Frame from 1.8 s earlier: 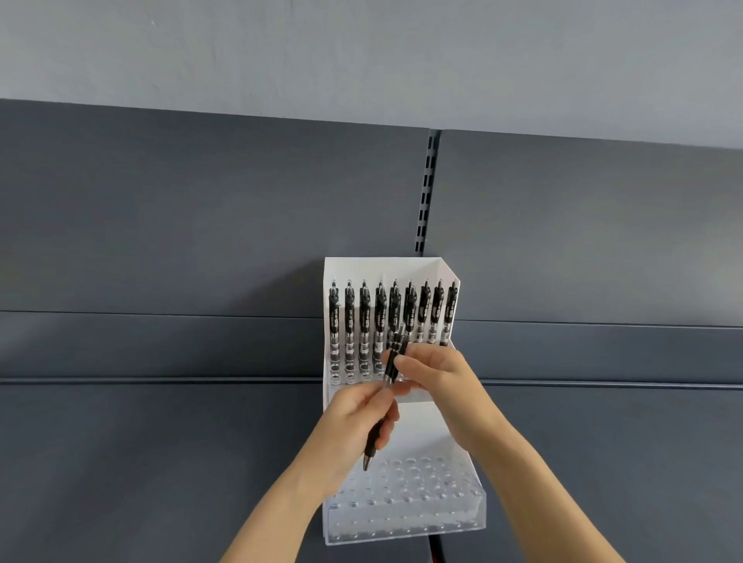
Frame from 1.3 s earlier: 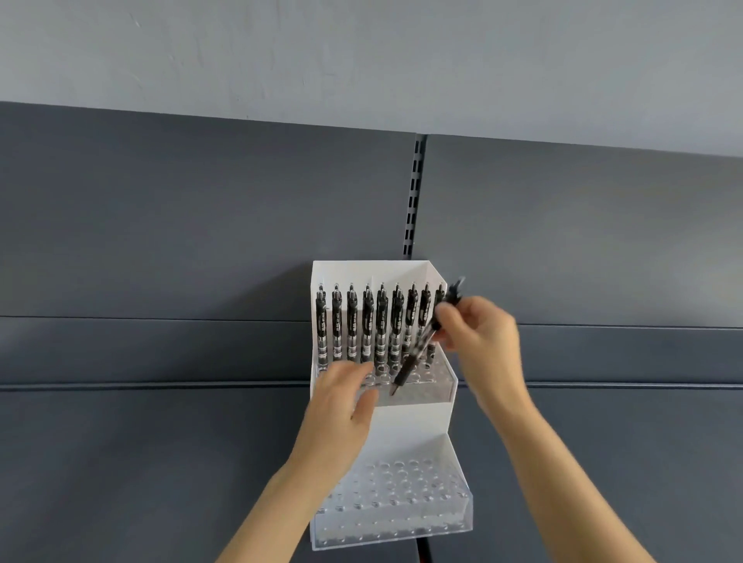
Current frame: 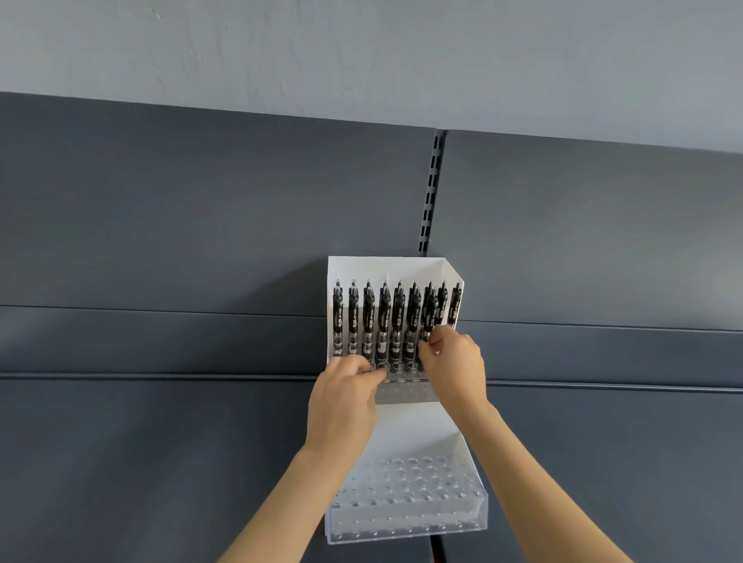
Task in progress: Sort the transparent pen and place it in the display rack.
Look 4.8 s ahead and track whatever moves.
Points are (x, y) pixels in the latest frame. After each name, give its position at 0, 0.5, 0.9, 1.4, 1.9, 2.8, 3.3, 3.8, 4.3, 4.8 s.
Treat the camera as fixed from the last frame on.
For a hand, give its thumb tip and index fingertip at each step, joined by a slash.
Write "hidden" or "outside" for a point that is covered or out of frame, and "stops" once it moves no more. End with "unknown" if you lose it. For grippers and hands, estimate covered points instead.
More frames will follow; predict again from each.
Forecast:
black click pen: (426, 327) (408, 328) hidden hidden hidden hidden hidden hidden hidden hidden
black click pen: hidden hidden hidden hidden hidden outside outside outside outside (625, 451)
black click pen: hidden hidden hidden hidden hidden outside outside outside outside (577, 547)
left hand: (368, 396)/(382, 376) (396, 416)/(394, 387) (657, 495)/(641, 459) outside outside outside outside outside outside (572, 522)/(576, 532)
right hand: (425, 337)/(429, 340) (498, 377)/(501, 348) outside outside outside outside outside outside outside (608, 452)/(597, 456)

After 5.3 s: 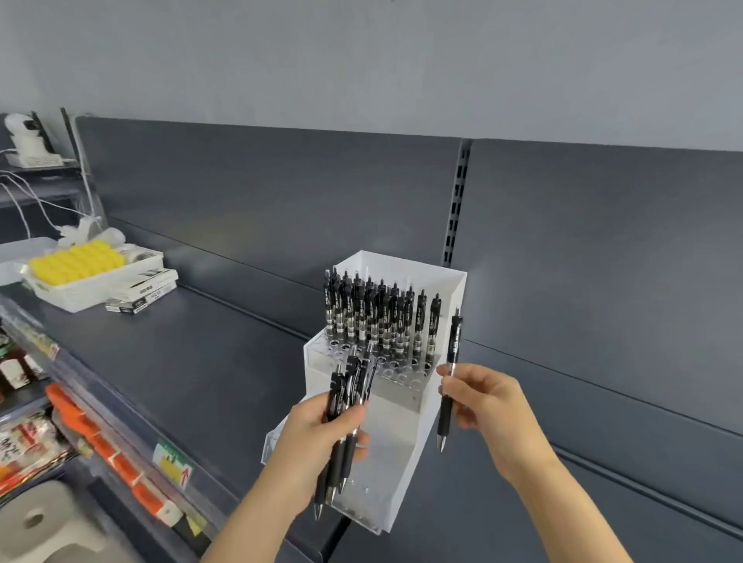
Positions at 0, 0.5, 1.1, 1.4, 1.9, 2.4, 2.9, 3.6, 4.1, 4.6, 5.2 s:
black click pen: (449, 378) (421, 326) (417, 333) (404, 330) (404, 330) (404, 330) (404, 330) (404, 330) hidden hidden hidden
black click pen: (358, 424) (307, 384) (318, 381) (325, 389) (394, 361) (436, 330) (433, 338) (411, 333) stops
black click pen: (342, 432) (296, 389) (309, 386) (316, 393) (305, 389) (323, 381) (316, 381) (324, 365) (330, 289) (326, 312) (321, 310)
black click pen: (329, 442) (286, 398) (300, 394) (307, 402) (296, 401) (311, 393) (301, 394) (274, 379) (254, 368) (255, 372) (271, 365)
left hand: (364, 408)/(366, 413) (318, 373)/(322, 382) (329, 372)/(335, 380) (339, 379)/(346, 385) (333, 368)/(331, 382) (334, 371)/(340, 366) (328, 373)/(334, 364) (301, 347)/(311, 353) (263, 357)/(269, 356) (260, 357)/(260, 363) (275, 352)/(284, 359)
right hand: (442, 382)/(437, 389) (421, 331)/(421, 344) (416, 342)/(421, 349) (384, 350)/(379, 349) (415, 343)/(406, 350) (441, 330)/(444, 330) (433, 348)/(438, 362) (340, 340)/(338, 362) (333, 287)/(338, 294) (324, 313)/(335, 317) (279, 334)/(272, 354)

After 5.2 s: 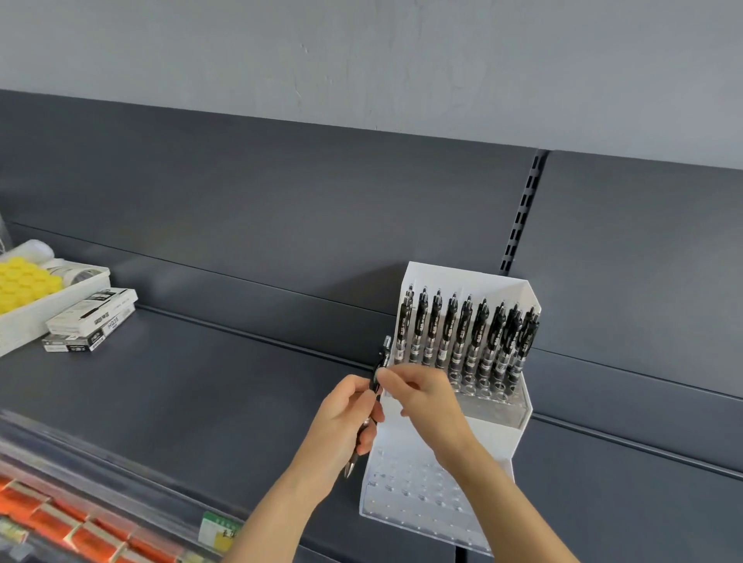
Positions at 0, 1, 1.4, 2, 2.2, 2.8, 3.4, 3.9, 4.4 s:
black click pen: (369, 406) (417, 335) (416, 337) (416, 338) (416, 338) hidden hidden hidden hidden
left hand: (371, 391)/(383, 397) (387, 378)/(394, 371) (388, 377)/(395, 371) (386, 385)/(392, 377) (410, 427)/(408, 394) outside outside outside outside
right hand: (377, 370)/(372, 394) (416, 338)/(421, 355) (414, 348)/(423, 366) (445, 436)/(447, 402) (493, 473)/(510, 428) outside outside outside outside

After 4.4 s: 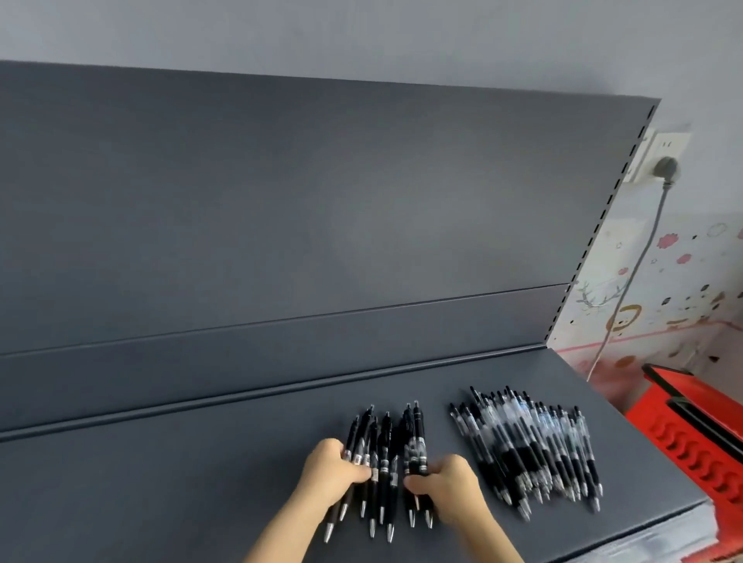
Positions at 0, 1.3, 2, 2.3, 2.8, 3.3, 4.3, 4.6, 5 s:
black click pen: (423, 462) outside hidden hidden outside outside outside stops
black click pen: (370, 464) outside hidden hidden outside outside outside outside outside
black click pen: (358, 462) outside hidden hidden hidden outside hidden hidden outside
black click pen: (342, 478) outside hidden hidden outside outside outside outside outside
left hand: (370, 469)/(348, 463) outside unknown
right hand: (405, 482)/(433, 486) outside outside outside outside outside outside outside outside

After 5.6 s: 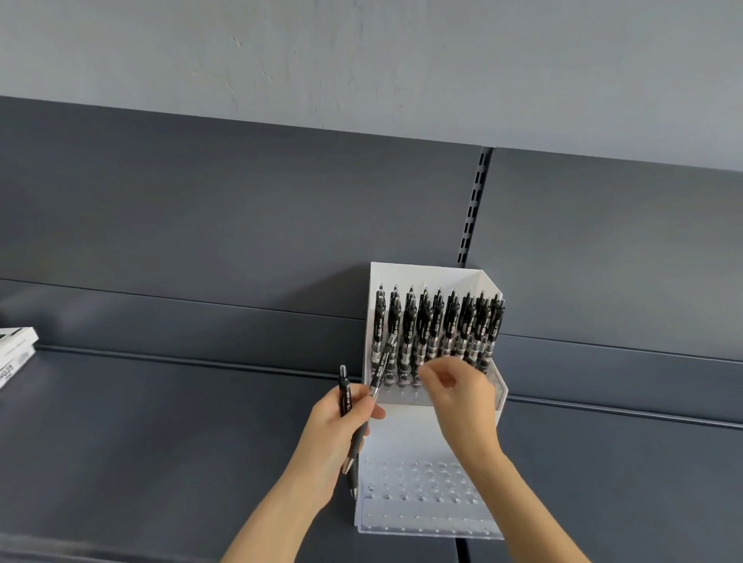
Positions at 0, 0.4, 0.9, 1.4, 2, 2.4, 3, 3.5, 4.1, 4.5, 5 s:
black click pen: (370, 402) (416, 397) (458, 336) (436, 341) (437, 341) (437, 341) hidden hidden hidden hidden hidden
black click pen: (348, 432) (363, 433) (362, 432) (360, 437) (399, 429) (482, 349) (453, 341) (450, 342) (450, 344) hidden hidden
left hand: (368, 397)/(376, 394) (384, 406)/(397, 402) (373, 410)/(389, 405) (362, 409)/(369, 407) (400, 403)/(419, 409) (378, 390)/(383, 365) (375, 385)/(382, 376) (373, 386)/(381, 377) (398, 434)/(387, 386) (563, 557)/(555, 487) outside
right hand: (422, 363)/(418, 365) (422, 377)/(420, 392) (462, 320)/(466, 335) (441, 344)/(441, 351) (406, 380)/(410, 410) (495, 326)/(491, 344) (458, 317)/(464, 329) (455, 352)/(457, 367) (522, 447)/(520, 415) (712, 542)/(709, 499) outside

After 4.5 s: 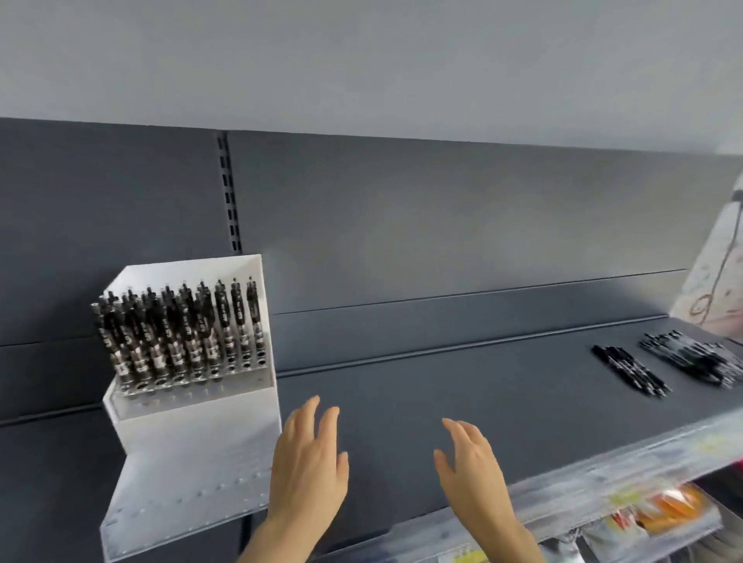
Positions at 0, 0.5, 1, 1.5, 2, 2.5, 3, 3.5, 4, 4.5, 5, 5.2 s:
black click pen: hidden hidden (648, 368) (648, 368) (642, 366) (639, 350) (578, 386) (473, 482) (311, 449) (257, 303) (227, 327) (229, 328)
bunch of black click pens: (628, 370) (628, 370) (628, 370) (628, 370) (631, 370) (625, 361) (563, 401) outside outside (173, 470) (104, 470) (117, 459)
left hand: (338, 497)/(330, 438) (524, 490)/(510, 438) (617, 383)/(602, 356) (614, 370)/(596, 359) (630, 361)/(626, 364) (626, 350)/(626, 353) (560, 383)/(559, 383) (443, 537)/(444, 543) (244, 529)/(240, 530) (188, 433)/(187, 435) (126, 442)/(129, 438) (140, 432)/(143, 428)
right hand: (439, 439)/(443, 406) (620, 428)/(617, 400) (697, 417)/(698, 401) (667, 376)/(662, 375) (633, 365)/(632, 364) (629, 351)/(629, 350) (572, 386)/(569, 386) (464, 483)/(445, 480) (300, 449)/(299, 452) (255, 305)/(251, 310) (230, 331)/(224, 330) (233, 334)/(237, 333)

